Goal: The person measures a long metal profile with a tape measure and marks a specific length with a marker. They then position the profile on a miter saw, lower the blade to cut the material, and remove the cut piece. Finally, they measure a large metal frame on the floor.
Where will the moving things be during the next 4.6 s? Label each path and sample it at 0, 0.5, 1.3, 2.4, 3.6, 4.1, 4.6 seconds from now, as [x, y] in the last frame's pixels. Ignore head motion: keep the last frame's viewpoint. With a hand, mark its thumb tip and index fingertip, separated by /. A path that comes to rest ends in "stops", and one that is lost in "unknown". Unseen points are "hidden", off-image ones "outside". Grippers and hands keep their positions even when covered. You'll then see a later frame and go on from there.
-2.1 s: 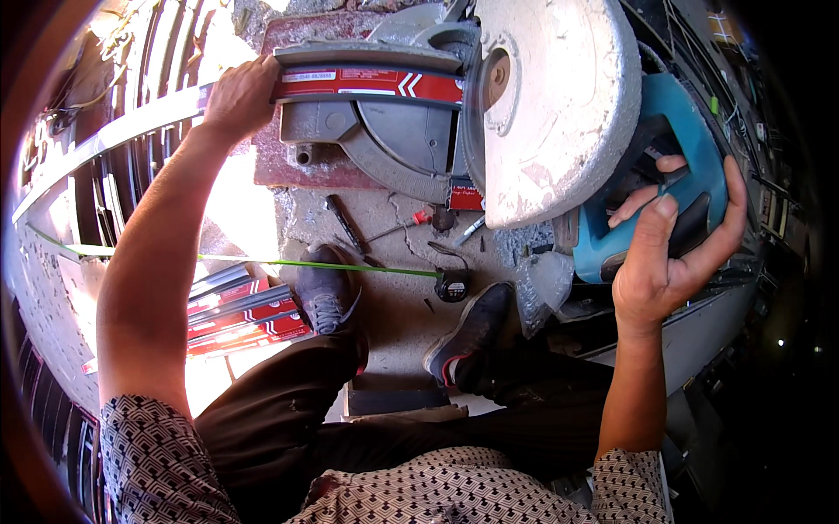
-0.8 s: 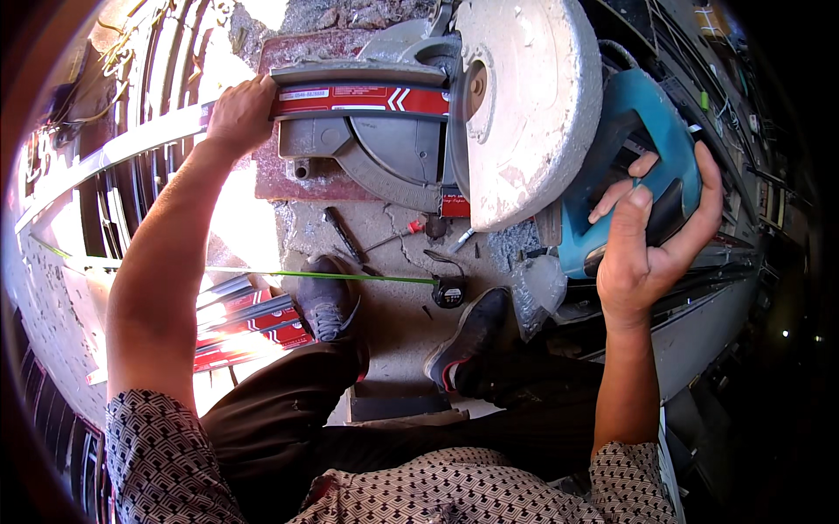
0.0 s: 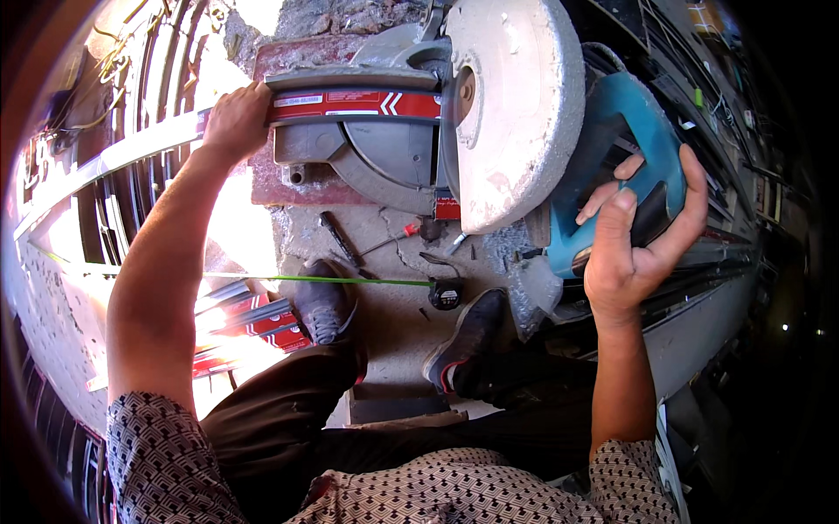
miter saw with teal handle: [544, 134] [575, 125] [574, 122] [544, 127] [603, 88] [576, 15] outside
long metal profile with red film: [210, 122] [210, 124] [210, 118] [213, 115] [215, 120] [203, 162] [197, 165]
left hand: [257, 118]/[261, 101] [253, 109]/[255, 103] [247, 109]/[247, 104] [249, 111]/[252, 102] [253, 119]/[255, 106] [250, 155]/[249, 150] [241, 178]/[244, 159]
right hand: [619, 193]/[682, 148] [602, 190]/[667, 146] [580, 198]/[652, 159] [554, 213]/[615, 183] unknown

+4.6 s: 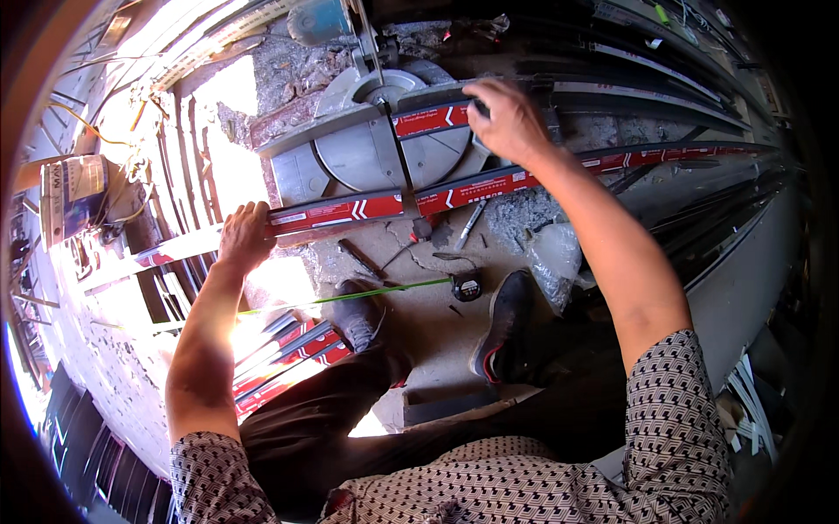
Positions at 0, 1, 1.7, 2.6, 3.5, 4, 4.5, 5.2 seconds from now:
long metal profile with red film: [236, 232] [224, 229] [192, 223] stops
short red metal profile offcut: [433, 119] [524, 156] hidden hidden hidden hidden hidden hidden
tape measure with green blade: [467, 286] [467, 286] [467, 287] [461, 301] [579, 336] [590, 357] [588, 337] [565, 337]
left hand: [266, 231]/[264, 216] [261, 264]/[252, 239] [230, 311]/[222, 298] [215, 298]/[215, 304] [174, 310]/[179, 302] [155, 317]/[159, 305] [171, 302]/[170, 302] [170, 312]/[166, 316]
right hand: [472, 100]/[469, 84] [525, 164]/[536, 150] [481, 269]/[487, 253] [470, 287]/[465, 269] [581, 280]/[582, 261] [595, 280]/[597, 264] [589, 287]/[584, 264] [569, 277]/[555, 253]

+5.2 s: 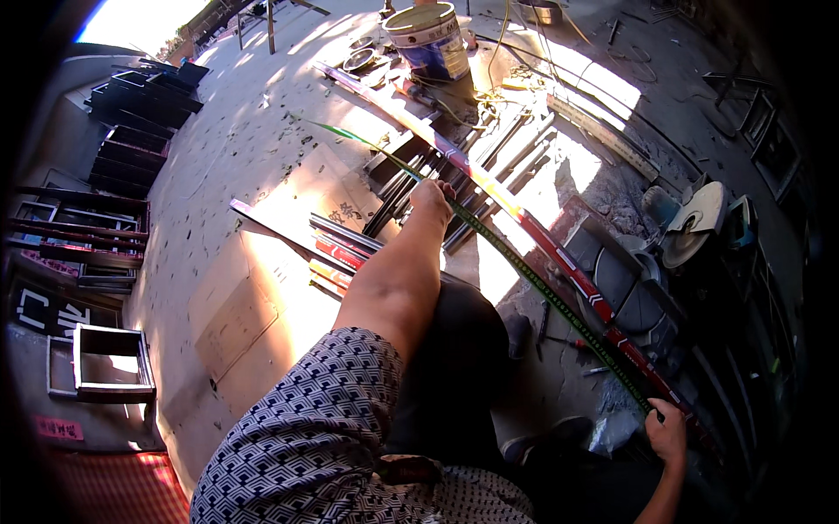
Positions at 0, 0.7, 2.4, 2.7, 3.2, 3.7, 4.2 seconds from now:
long metal profile with red film: [475, 173] [475, 173] [479, 203] [453, 212] [452, 235] [420, 228] [406, 258]
left hand: [434, 185]/[434, 182] [438, 182]/[437, 183] [510, 223]/[509, 209] [498, 231]/[497, 226] [476, 232]/[470, 240] [454, 235]/[451, 247] [426, 248]/[414, 264]

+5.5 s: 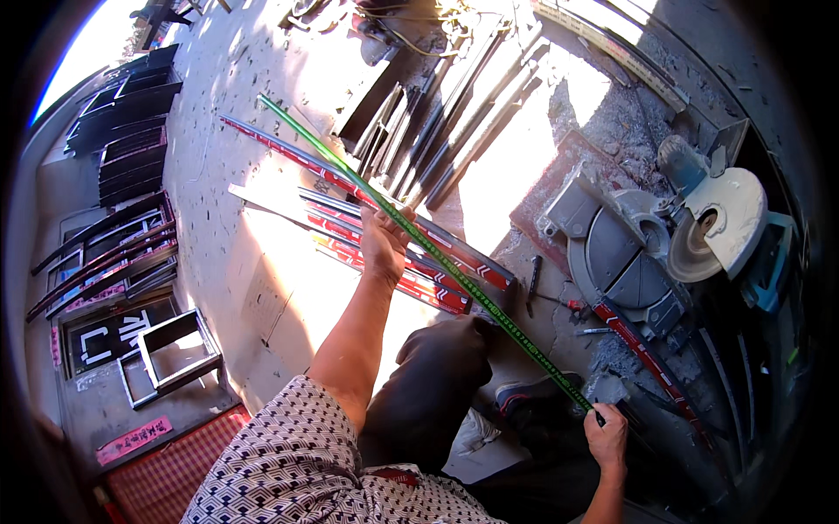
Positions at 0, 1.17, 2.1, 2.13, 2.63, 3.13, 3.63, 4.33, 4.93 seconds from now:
long metal profile with red film: [374, 203] [404, 140] stops
tape measure with green blade: [598, 417] outside [532, 461] [508, 454] [222, 274] [193, 213] [139, 162] [144, 150] [153, 97]
cigarette: hidden hidden hidden hidden hidden [20, 290] [65, 218] [102, 170] hidden
left hand: [362, 210]/[392, 206] outside unknown
right hand: [595, 412]/[595, 408] outside [512, 449]/[521, 447] [482, 440]/[494, 441] [221, 261]/[224, 270] [198, 215]/[191, 216] [144, 158]/[141, 161] [147, 145]/[146, 148] [154, 95]/[154, 99]

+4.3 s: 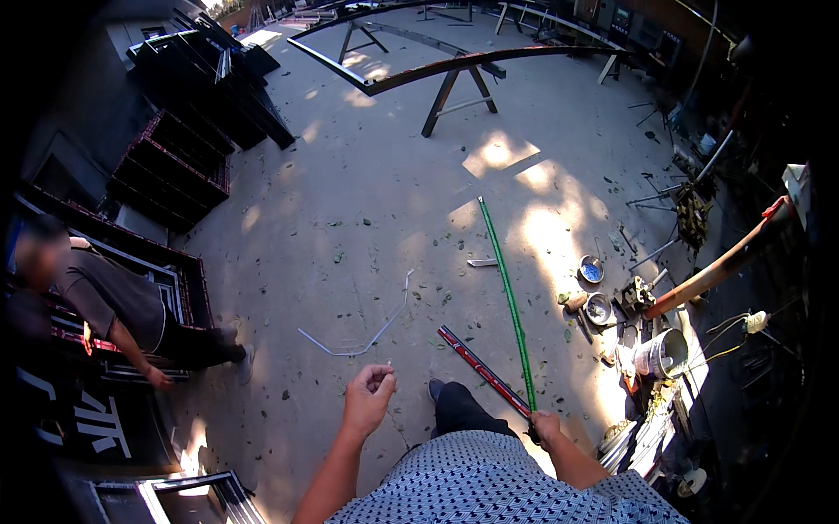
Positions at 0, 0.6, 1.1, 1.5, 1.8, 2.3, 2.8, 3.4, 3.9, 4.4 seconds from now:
tape measure with green blade: [536, 427] [469, 278] [415, 218] [376, 160] [349, 125] [337, 105] [314, 88] [309, 66] [294, 64] [287, 53]
left hand: [392, 376]/[391, 372] [296, 280]/[297, 281] [276, 223]/[276, 225] [254, 175]/[254, 177] [263, 152]/[266, 155] [279, 63]/[281, 67] [276, 19]/[279, 19] [254, 25]/[259, 27] [248, 18]/[249, 18] [245, 21]/[245, 21]
right hand: [530, 416]/[528, 419] [462, 269]/[461, 277] [410, 212]/[414, 221] [370, 156]/[374, 163] [345, 124]/[347, 129] [334, 105]/[334, 107] [319, 87]/[318, 89] [307, 66]/[307, 67] [292, 64]/[292, 66] [286, 54]/[286, 55]

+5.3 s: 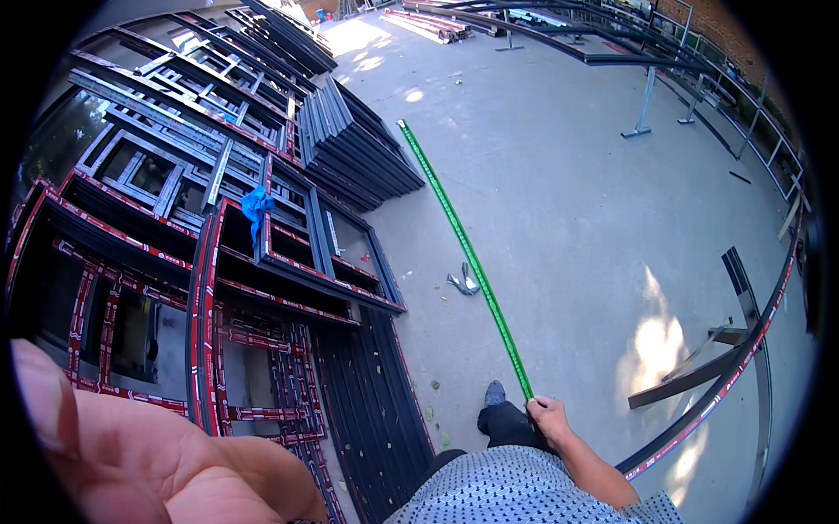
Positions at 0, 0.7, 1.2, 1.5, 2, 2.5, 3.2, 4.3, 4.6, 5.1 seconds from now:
tape measure with green blade: [536, 410] [564, 238] [564, 156] [562, 109] [551, 92] [552, 71] [568, 55] [577, 61] stops
left hand: [141, 488]/[143, 437] outside/[421, 5] [538, 9]/[538, 14] outside/[537, 1] [528, 42]/[527, 50] [538, 50]/[537, 54] [579, 48]/[576, 53] [610, 70]/[607, 72] [614, 73]/[613, 76] [615, 72]/[614, 75]
right hand: [528, 400]/[525, 409] [558, 227]/[555, 235] [559, 149]/[557, 157] [557, 105]/[556, 112] [549, 88]/[549, 93] [551, 67]/[552, 72] [565, 63]/[565, 66] [574, 72]/[575, 75] stops

